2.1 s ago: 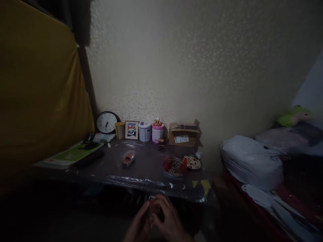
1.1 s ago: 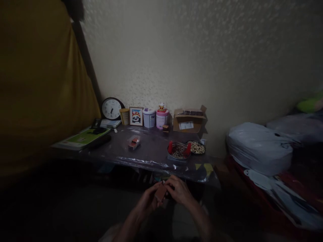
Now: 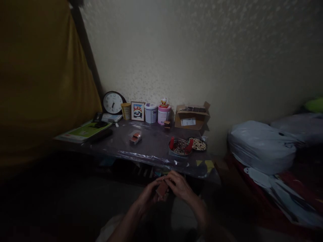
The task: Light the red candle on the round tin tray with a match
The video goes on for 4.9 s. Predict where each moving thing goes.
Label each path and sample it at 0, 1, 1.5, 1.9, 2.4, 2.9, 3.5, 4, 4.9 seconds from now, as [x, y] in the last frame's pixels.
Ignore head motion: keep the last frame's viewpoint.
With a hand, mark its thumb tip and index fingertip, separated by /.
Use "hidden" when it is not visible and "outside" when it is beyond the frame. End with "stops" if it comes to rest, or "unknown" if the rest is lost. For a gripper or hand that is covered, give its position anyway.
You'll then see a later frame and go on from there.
small orange-brown matchbox: [162, 189] [160, 180] [158, 178] [159, 178] [159, 179] [159, 180] [159, 180] [159, 180] [162, 178]
left hand: [161, 182]/[167, 177] [157, 177]/[161, 170] [155, 176]/[159, 168] [155, 177]/[159, 169] [155, 177]/[159, 171] [156, 177]/[160, 174] [156, 177]/[160, 174] [156, 177]/[160, 174] [160, 179]/[161, 174]
right hand: [167, 180]/[163, 181] [173, 169]/[172, 170] [160, 185]/[161, 171] [161, 185]/[161, 171] [161, 185]/[161, 172] [161, 185]/[161, 175] [162, 185]/[161, 175] [162, 184]/[161, 176] [164, 180]/[164, 176]

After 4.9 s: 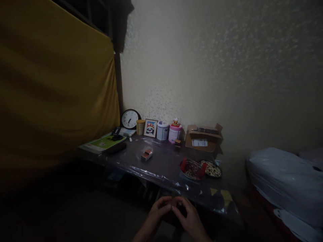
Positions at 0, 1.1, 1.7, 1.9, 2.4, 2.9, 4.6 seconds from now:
small orange-brown matchbox: [172, 204] [173, 203] [174, 203] [173, 201] [174, 191] [161, 198] [149, 207]
wooden matchstick: hidden [179, 196] [177, 198] [176, 197] [183, 188] [196, 183] [193, 166]
left hand: [170, 206]/[171, 199] [169, 203]/[171, 200] [170, 204]/[171, 201] [170, 202]/[171, 200] [170, 193]/[171, 192] [157, 200]/[159, 199] [144, 211]/[143, 209]
right hand: [175, 207]/[174, 202] [185, 197]/[182, 196] [180, 199]/[178, 198] [180, 199]/[178, 200] [189, 196]/[184, 192] [203, 187]/[199, 186] [197, 168]/[196, 167]

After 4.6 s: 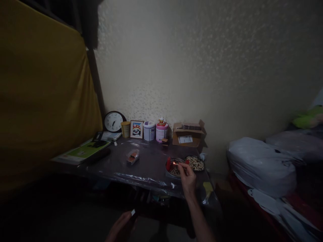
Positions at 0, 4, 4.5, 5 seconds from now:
right hand: [180, 166]/[179, 165] [203, 165]/[202, 167] [204, 166]/[203, 168] [152, 210]/[151, 205]

